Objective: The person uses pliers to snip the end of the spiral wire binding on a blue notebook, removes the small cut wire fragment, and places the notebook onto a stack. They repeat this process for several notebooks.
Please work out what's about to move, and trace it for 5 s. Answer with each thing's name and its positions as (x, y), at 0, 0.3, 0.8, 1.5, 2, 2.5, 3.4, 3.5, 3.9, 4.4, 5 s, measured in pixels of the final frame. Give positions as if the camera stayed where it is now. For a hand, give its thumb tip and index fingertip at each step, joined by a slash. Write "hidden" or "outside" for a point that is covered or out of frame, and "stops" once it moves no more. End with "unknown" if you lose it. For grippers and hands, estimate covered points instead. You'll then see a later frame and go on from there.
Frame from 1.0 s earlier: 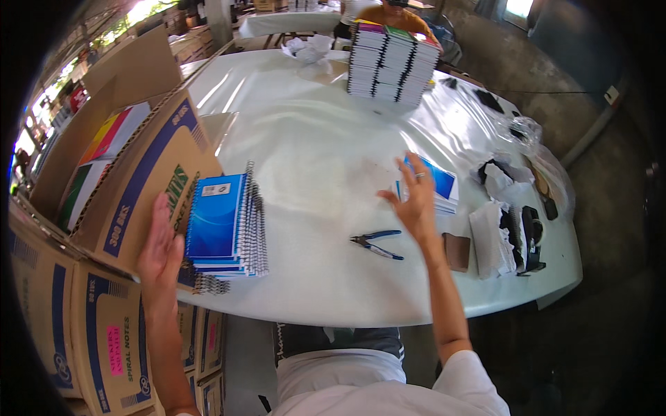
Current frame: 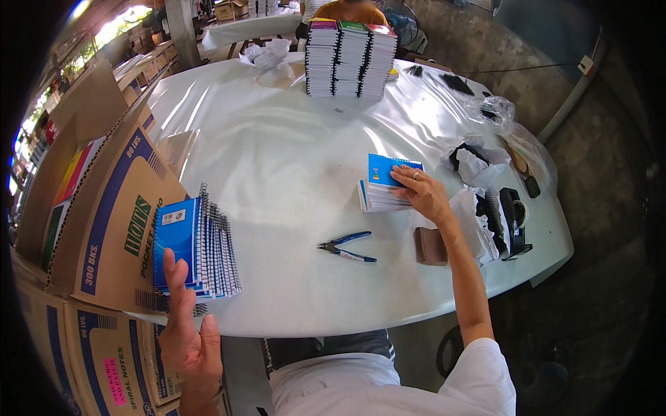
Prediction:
blue pocket notebook: (393, 172) (393, 172) (393, 172) (391, 171) (394, 160) (329, 273) (312, 288) (311, 287) (310, 287) (308, 285) (304, 297)
black spiral wire coil: hidden hidden hidden hidden hidden hidden hidden hidden hidden (361, 278) (361, 306)
left hand: (208, 316)/(192, 279) (221, 316)/(216, 283) (244, 318)/(255, 298) (304, 302)/(323, 283) (353, 257)/(359, 230) (316, 283)/(318, 241) (336, 294)/(342, 266) (335, 293)/(342, 264) (334, 289)/(338, 259) (335, 288)/(339, 256) (335, 317)/(344, 293)
right hand: (395, 191)/(392, 174) (396, 192)/(393, 174) (394, 195)/(393, 174) (395, 188)/(393, 175) (400, 172)/(399, 162) (361, 270)/(370, 238) (477, 209)/(482, 210) (482, 206)/(483, 206) (420, 239)/(410, 233) (360, 280)/(353, 273) (415, 272)/(402, 249)

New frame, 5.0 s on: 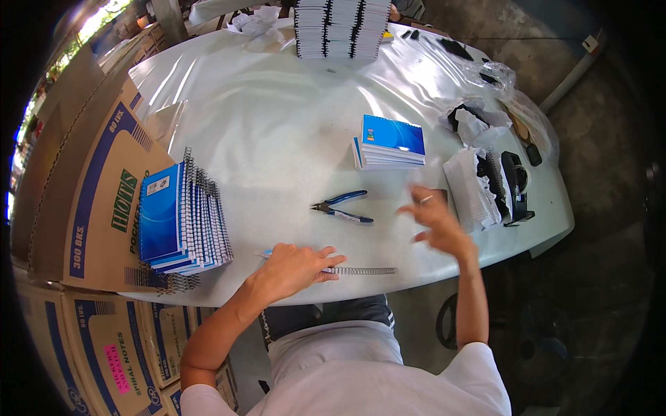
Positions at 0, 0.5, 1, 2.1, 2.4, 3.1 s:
blue pocket notebook: (299, 261) (303, 254) (300, 246) (305, 244) (292, 232) (276, 201)
black spiral wire coil: (359, 270) (362, 265) (348, 247) (314, 244) (291, 219) (284, 199)
brown rubber pad: (437, 202) (343, 244) (324, 237) (286, 226) (393, 208) (405, 208)
blue-handled cutting pliers: (338, 207) (338, 207) (338, 207) (338, 207) (338, 207) (300, 247)
left hand: (332, 282)/(342, 256) (319, 270)/(320, 211) (313, 256)/(312, 199) (301, 248)/(271, 197) (278, 228)/(284, 210) (279, 228)/(270, 195)
right hand: (416, 235)/(402, 210) (368, 253)/(341, 241) (362, 238)/(335, 229) (315, 237)/(306, 226) (403, 223)/(405, 202) (309, 261)/(293, 239)

